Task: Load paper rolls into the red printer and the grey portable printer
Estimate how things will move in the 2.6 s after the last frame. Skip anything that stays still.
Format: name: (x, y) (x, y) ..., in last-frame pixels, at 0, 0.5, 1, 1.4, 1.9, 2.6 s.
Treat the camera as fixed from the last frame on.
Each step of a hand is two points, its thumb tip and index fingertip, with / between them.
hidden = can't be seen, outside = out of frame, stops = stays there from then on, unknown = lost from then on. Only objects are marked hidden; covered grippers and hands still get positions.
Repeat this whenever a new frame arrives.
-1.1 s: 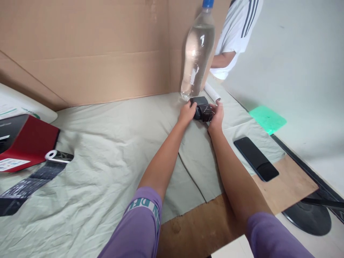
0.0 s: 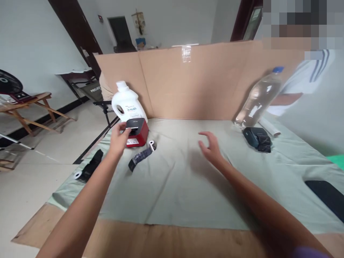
red printer with black lid: (136, 133) (135, 133) (147, 113) (205, 149) (200, 151) (200, 151)
left hand: (130, 129)/(128, 124) (124, 131)/(127, 128) (134, 117)/(134, 106) (199, 157)/(191, 140) (194, 160)/(185, 144) (193, 159)/(186, 143)
right hand: (200, 141)/(199, 134) (131, 144)/(140, 136) (144, 129)/(158, 102) (207, 163)/(220, 145) (201, 165)/(214, 146) (202, 165)/(214, 147)

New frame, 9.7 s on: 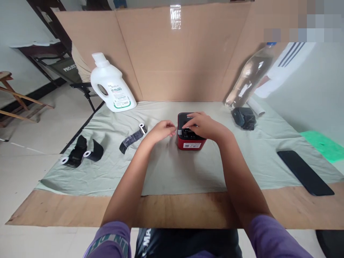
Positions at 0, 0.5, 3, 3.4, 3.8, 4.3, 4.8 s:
black paper roll with white core: (94, 151) (94, 151) (94, 151) (98, 154) (144, 134) (191, 113) (189, 131)
left hand: (175, 130)/(175, 130) (171, 128)/(172, 129) (170, 127)/(167, 133) (171, 127)/(169, 133) unknown
right hand: (192, 126)/(182, 129) (184, 132)/(180, 133) (100, 137)/(96, 132) (94, 154)/(93, 153) (151, 136)/(147, 128) (194, 117)/(192, 115) (194, 125)/(190, 123)

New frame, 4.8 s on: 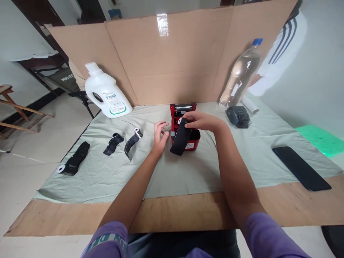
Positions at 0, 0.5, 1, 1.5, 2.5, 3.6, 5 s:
red printer with black lid: (185, 130) (185, 130) (184, 129) (185, 132) (185, 132) (121, 116) (121, 118)
left hand: (168, 132)/(169, 126) (179, 143)/(181, 133) (177, 143)/(184, 139) (178, 143)/(186, 139) (173, 129)/(173, 122) (110, 118)/(113, 112) (115, 141)/(112, 136)
right hand: (186, 127)/(182, 125) (183, 128)/(179, 126) (194, 103)/(195, 102) (195, 116)/(194, 111) (196, 126)/(193, 119) (124, 124)/(125, 111) unknown

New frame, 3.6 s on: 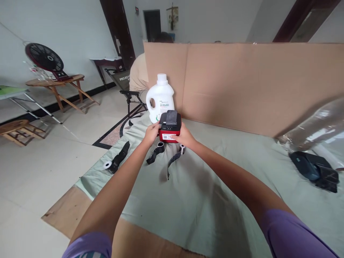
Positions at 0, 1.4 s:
left hand: (161, 127)/(162, 121) (159, 151)/(156, 144)

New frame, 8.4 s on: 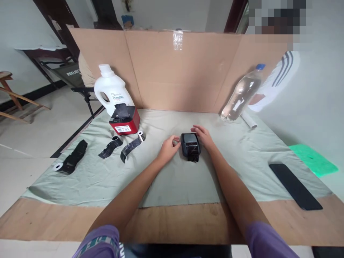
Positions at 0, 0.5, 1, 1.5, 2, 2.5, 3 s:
black paper roll with scratched strip: hidden hidden hidden hidden (191, 146) (192, 142) (193, 133)
left hand: (180, 142)/(180, 139) (177, 147)/(182, 141) (177, 147)/(184, 142) (178, 145)/(182, 134) (183, 140)/(182, 127) (190, 140)/(192, 138) (189, 135)/(192, 126)
right hand: (195, 125)/(192, 125) (195, 127)/(191, 128) (197, 126)/(192, 128) (198, 126)/(192, 127) (202, 125)/(194, 124) stops

